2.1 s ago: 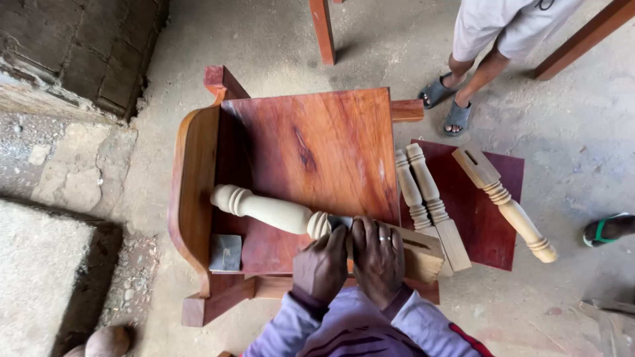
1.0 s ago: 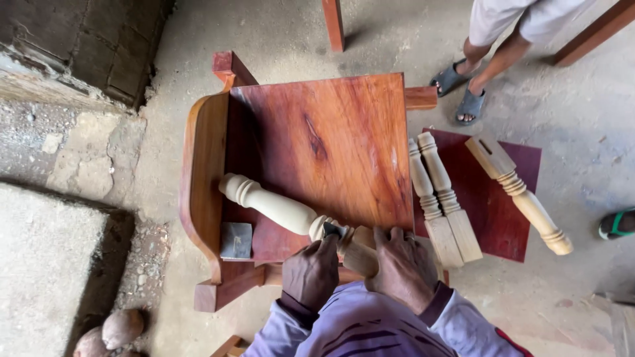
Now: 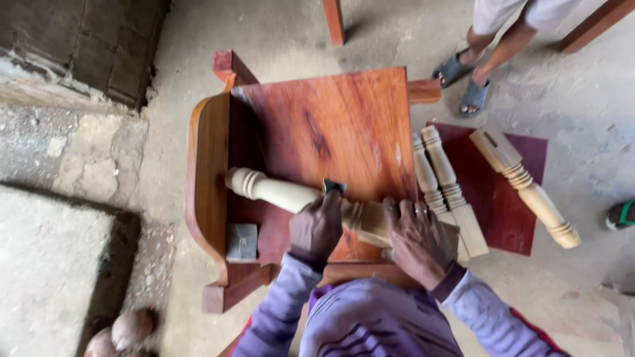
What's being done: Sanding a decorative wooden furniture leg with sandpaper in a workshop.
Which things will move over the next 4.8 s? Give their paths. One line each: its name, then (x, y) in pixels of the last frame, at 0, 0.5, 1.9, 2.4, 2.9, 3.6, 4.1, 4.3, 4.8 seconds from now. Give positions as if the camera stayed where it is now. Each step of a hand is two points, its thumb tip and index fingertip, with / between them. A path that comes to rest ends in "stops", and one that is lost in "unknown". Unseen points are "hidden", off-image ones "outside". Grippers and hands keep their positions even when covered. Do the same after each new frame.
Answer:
small folded piece of dark sandpaper: (334, 187) (329, 199) (341, 195) (340, 190) (339, 207) (337, 192) (325, 214) (329, 208) (328, 201)
left hand: (333, 206)/(336, 200) (331, 215)/(332, 212) (344, 208)/(345, 196) (345, 207)/(342, 202) (337, 226)/(339, 217) (343, 206)/(339, 207) (324, 232)/(331, 220) (329, 228)/(333, 217) (328, 217)/(329, 213)
right hand: (388, 248)/(388, 196) (388, 250)/(387, 198) (377, 249)/(386, 209) (379, 244)/(381, 212) (385, 254)/(381, 207) (383, 253)/(381, 210) (385, 255)/(382, 210) (388, 257)/(384, 215) (394, 248)/(384, 207)

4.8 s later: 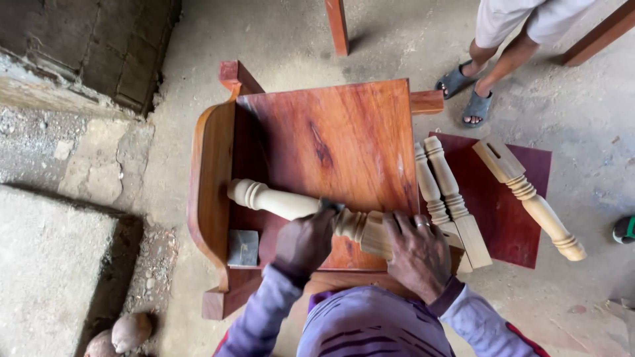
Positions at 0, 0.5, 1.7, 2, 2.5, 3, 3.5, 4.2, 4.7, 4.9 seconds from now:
pale turned wooden furniture leg: (342, 222) (341, 225) (341, 224) (337, 219) (333, 222) (330, 236) (334, 238) (332, 236) (328, 229) (324, 229)
small folded piece of dark sandpaper: (331, 206) (338, 195) (341, 209) (345, 221) (344, 202) (337, 212) (337, 219) (344, 211) (340, 232) (341, 227)
left hand: (331, 222)/(332, 218) (341, 203)/(335, 205) (345, 221)/(338, 218) (343, 240)/(345, 236) (353, 219)/(345, 209) (340, 228)/(338, 221) (335, 231)/(334, 226) (348, 226)/(345, 218) (339, 249)/(342, 236) (341, 248)/(342, 230)
right hand: (397, 255)/(387, 213) (400, 253)/(384, 219) (379, 264)/(378, 220) (380, 265)/(381, 215) (391, 251)/(382, 224) (380, 272)/(385, 217) (385, 270)/(385, 219) (385, 273)/(386, 220) (381, 270)/(387, 220) (379, 271)/(386, 220)

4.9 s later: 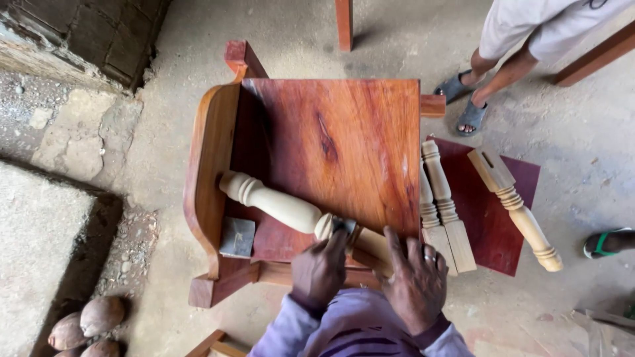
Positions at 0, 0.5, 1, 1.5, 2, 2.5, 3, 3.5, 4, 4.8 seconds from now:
pale turned wooden furniture leg: (325, 227) (326, 223) (329, 222) (330, 218) (332, 219) (333, 218) (334, 216) (334, 213) (333, 206) (343, 205)
small folded piece of dark sandpaper: (343, 226) (353, 218) (356, 216) (357, 218) (359, 218) (368, 213) (359, 217) (354, 221) (354, 219) (363, 205)
left hand: (341, 247)/(344, 230) (346, 243)/(352, 226) (351, 238)/(356, 223) (347, 242)/(356, 225) (359, 233)/(366, 214) (365, 215)/(359, 221) (360, 235)/(362, 225) (356, 238)/(360, 229) (354, 237)/(357, 223) (366, 223)/(366, 212)
right hand: (377, 273)/(389, 223) (374, 270)/(390, 226) (376, 275)/(390, 225) (379, 270)/(392, 218) (382, 268)/(394, 224) (381, 270)/(396, 225) (379, 266)/(396, 213) (381, 262)/(395, 208) (385, 252)/(395, 208) (391, 248)/(396, 207)

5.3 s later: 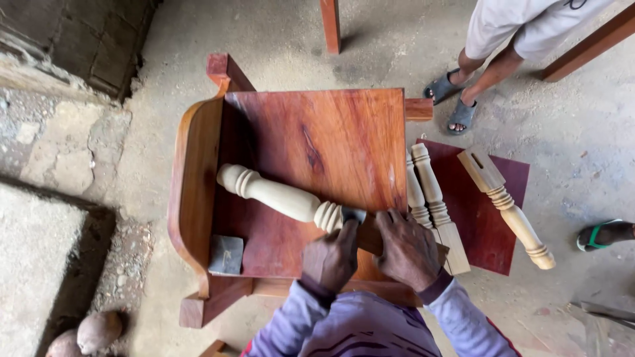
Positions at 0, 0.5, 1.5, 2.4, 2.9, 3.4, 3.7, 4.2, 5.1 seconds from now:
pale turned wooden furniture leg: (329, 216) (332, 202) (345, 195) (342, 188) (330, 194) (327, 203) (321, 214) (326, 220) (319, 231)
small folded piece of dark sandpaper: (353, 215) (352, 207) (372, 219) (411, 235) (348, 185) (358, 212) (372, 228) (386, 246) (428, 248)
left hand: (354, 236)/(356, 223) (354, 227)/(356, 212) (377, 231)/(376, 216) (404, 257)/(411, 242) (359, 197)/(360, 188) (362, 225)/(365, 216) (368, 247)/(376, 232) (372, 262)/(379, 243) (422, 263)/(426, 247)
right hand: (379, 256)/(381, 217) (380, 248)/(385, 211) (421, 261)/(419, 219) (407, 274)/(404, 227) (397, 274)/(405, 218) (394, 276)/(418, 211) (398, 273)/(413, 220) (396, 269)/(420, 236) (415, 274)/(408, 245)

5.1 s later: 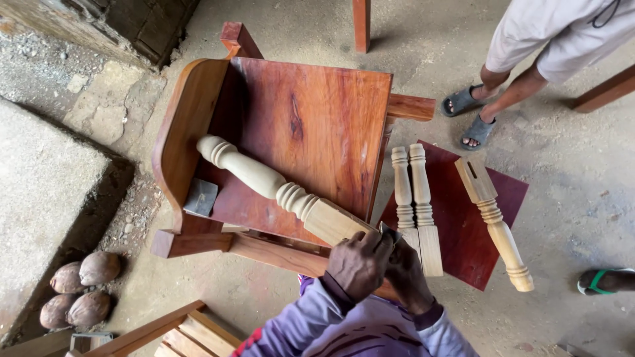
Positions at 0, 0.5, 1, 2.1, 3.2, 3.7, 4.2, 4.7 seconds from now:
pale turned wooden furniture leg: (294, 198) (303, 191) (299, 184) stops
small folded piece of dark sandpaper: (388, 233) (351, 210) (318, 186) (366, 208) (336, 205) (331, 198) (344, 209) (369, 227)
left hand: (378, 246)/(386, 231) (352, 235)/(357, 223) (362, 242)/(364, 227) (354, 220)/(359, 204) (329, 202)/(338, 200) (335, 206)/(328, 197) (338, 213)/(345, 193) (350, 230)/(356, 210)
right hand: (376, 261)/(379, 233) (364, 263)/(380, 237) (362, 257)/(378, 230) (368, 249)/(375, 224) (361, 253)/(376, 219) (358, 251)/(373, 218) (358, 252)/(375, 216) (361, 250)/(379, 218)

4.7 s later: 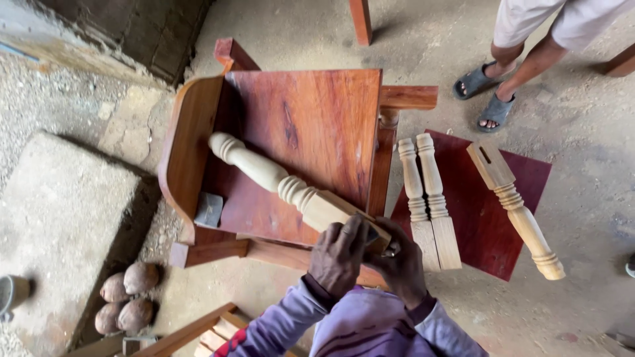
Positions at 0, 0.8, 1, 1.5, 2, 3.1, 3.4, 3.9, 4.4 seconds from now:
pale turned wooden furniture leg: (297, 192) (294, 197) (297, 191) (297, 191) (295, 191) (290, 207) stops
small folded piece of dark sandpaper: (367, 232) (346, 211) (335, 198) (335, 197) (378, 225) (350, 230) (349, 232) (323, 217) (339, 231)
left hand: (349, 237)/(352, 216) (354, 236)/(360, 214) (343, 227)/(347, 206) (337, 226)/(348, 201) (365, 241)/(368, 217) (348, 258)/(349, 235) (343, 254)/(341, 229) (329, 243)/(327, 224) (336, 250)/(331, 220)

